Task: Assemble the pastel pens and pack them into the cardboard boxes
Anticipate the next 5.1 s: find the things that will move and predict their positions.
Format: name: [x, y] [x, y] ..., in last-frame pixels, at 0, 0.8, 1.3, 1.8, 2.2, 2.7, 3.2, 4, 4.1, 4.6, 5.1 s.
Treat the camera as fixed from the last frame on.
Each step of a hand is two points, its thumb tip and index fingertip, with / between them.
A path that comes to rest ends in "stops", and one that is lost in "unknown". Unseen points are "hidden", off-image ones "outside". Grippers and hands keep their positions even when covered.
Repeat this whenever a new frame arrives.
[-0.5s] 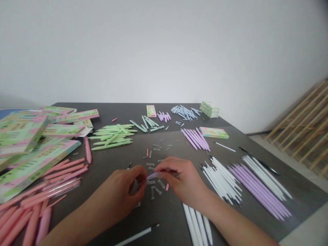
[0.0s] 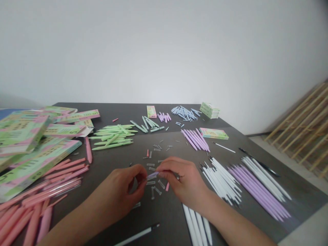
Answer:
purple pen: [158, 174] [156, 175] [157, 176] [164, 165] [160, 169] [161, 169] [160, 168] [157, 175] stops
left hand: [145, 182]/[146, 187] [143, 178]/[143, 182] [148, 180]/[151, 184] [142, 178]/[141, 183] [144, 179]/[145, 182] [144, 180]/[146, 183] [143, 178]/[146, 181] [149, 180]/[151, 183] [148, 182]/[151, 184] [147, 182]/[151, 185] [140, 185]/[140, 194]
right hand: [162, 172]/[154, 175] [161, 174]/[152, 176] [157, 174]/[153, 179] [164, 164]/[162, 169] [161, 171]/[156, 169] [162, 170]/[157, 170] [162, 170]/[158, 170] [158, 175]/[153, 177] [158, 176]/[153, 177] [156, 175]/[154, 178] [159, 172]/[157, 176]

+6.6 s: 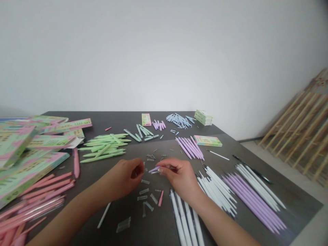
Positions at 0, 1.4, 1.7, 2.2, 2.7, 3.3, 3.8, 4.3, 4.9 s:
purple pen: [159, 168] [157, 172] [160, 170] [157, 173] [156, 175] [163, 168] [162, 170] [162, 171] [158, 172]
clear pen cap: [145, 169] [149, 174] [151, 175] [150, 174] [143, 178] hidden hidden hidden hidden
clear pen cap: hidden hidden hidden hidden hidden [145, 182] [145, 182] [145, 183] [143, 156]
left hand: [143, 173]/[141, 176] [142, 179]/[143, 182] [149, 178]/[148, 183] [149, 179]/[145, 185] [140, 183]/[137, 188] [122, 208]/[125, 205] unknown
right hand: [159, 169]/[156, 168] [160, 172]/[152, 173] [159, 172]/[156, 171] [159, 173]/[156, 174] [158, 171]/[156, 177] [166, 168]/[163, 171] [165, 170]/[162, 172] [164, 170]/[162, 173] [159, 174]/[154, 173]

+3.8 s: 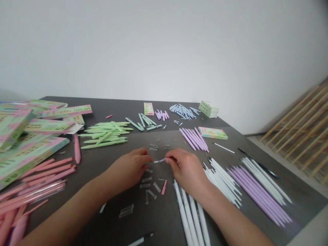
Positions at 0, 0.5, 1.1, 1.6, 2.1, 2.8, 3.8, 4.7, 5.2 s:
purple pen: [166, 159] [166, 160] [162, 161] [167, 153] [167, 152] [167, 155] [166, 154] [163, 160] [163, 160]
clear pen cap: [149, 171] [148, 171] [147, 144] [155, 149] [155, 148] [160, 154] [130, 181] hidden hidden
clear pen cap: [147, 180] [147, 180] [147, 180] [147, 180] [147, 180] [147, 180] [147, 180] [151, 164] [153, 163]
right hand: [169, 160]/[166, 162] [168, 160]/[165, 162] [163, 164]/[159, 162] [171, 156]/[164, 153] [171, 155]/[166, 152] [169, 154]/[166, 161] [168, 155]/[164, 158] [164, 160]/[159, 160] [166, 160]/[159, 161]

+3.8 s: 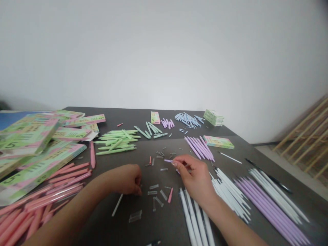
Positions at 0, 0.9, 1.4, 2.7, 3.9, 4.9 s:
clear pen cap: [154, 187] [159, 171] [162, 170] [166, 168] hidden hidden
clear pen cap: [152, 193] [152, 193] [152, 193] [152, 193] [152, 193] [163, 160]
left hand: [139, 193]/[135, 192] [155, 176]/[157, 178] [159, 174]/[159, 176] [164, 169]/[165, 174] [145, 182]/[146, 185] [160, 159]/[160, 157]
right hand: [175, 163]/[172, 165] [172, 167]/[166, 167] [173, 167]/[167, 168] [172, 165]/[169, 171] [178, 161]/[173, 164] [177, 164]/[171, 162]

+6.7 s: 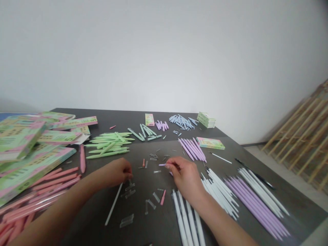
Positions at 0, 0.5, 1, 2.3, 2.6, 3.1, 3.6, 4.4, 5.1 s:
purple pen: [167, 165] [165, 166] [166, 166] [162, 168] [162, 168] [162, 168] [161, 171] [163, 166] [164, 165]
clear pen cap: [152, 204] [152, 204] [153, 205] [151, 170] [151, 170] [151, 169] [154, 172] [137, 168] hidden
left hand: [131, 176]/[128, 180] [133, 176]/[131, 181] [147, 212]/[152, 204] [154, 163]/[150, 168] [153, 163]/[150, 168] [154, 164]/[149, 168] [161, 166]/[154, 169] [134, 168]/[131, 175] [136, 171]/[135, 176]
right hand: [170, 164]/[166, 167] [168, 166]/[164, 168] [168, 166]/[163, 168] [164, 169]/[160, 169] [165, 169]/[159, 168] [164, 169]/[160, 168] [162, 171]/[158, 175] [167, 165]/[164, 169] [167, 164]/[164, 169]

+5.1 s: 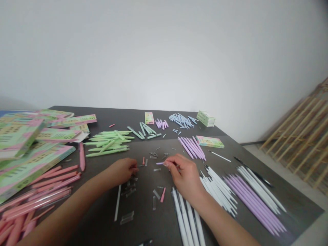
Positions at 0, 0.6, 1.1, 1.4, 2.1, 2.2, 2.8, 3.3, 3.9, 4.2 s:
purple pen: [165, 163] [166, 162] [166, 162] [166, 162] [163, 167] [163, 167] [161, 172] [161, 171] [163, 171] [165, 164]
clear pen cap: [154, 204] [158, 206] [161, 205] [159, 195] [153, 171] [153, 171] [153, 172] [155, 172] [158, 173] [140, 168]
left hand: [137, 169]/[135, 174] [152, 212]/[157, 202] [153, 208]/[164, 204] [154, 200]/[159, 203] [154, 172]/[151, 175] [154, 172]/[150, 175] [154, 172]/[152, 176] [152, 175]/[153, 183] [154, 176]/[154, 184] [134, 172]/[136, 177]
right hand: [168, 162]/[165, 167] [169, 161]/[166, 165] [169, 161]/[166, 165] [168, 162]/[165, 163] [166, 168]/[160, 167] [166, 167]/[161, 167] [164, 170]/[156, 172] [163, 169]/[159, 174] [163, 166]/[166, 181] [167, 162]/[169, 174]

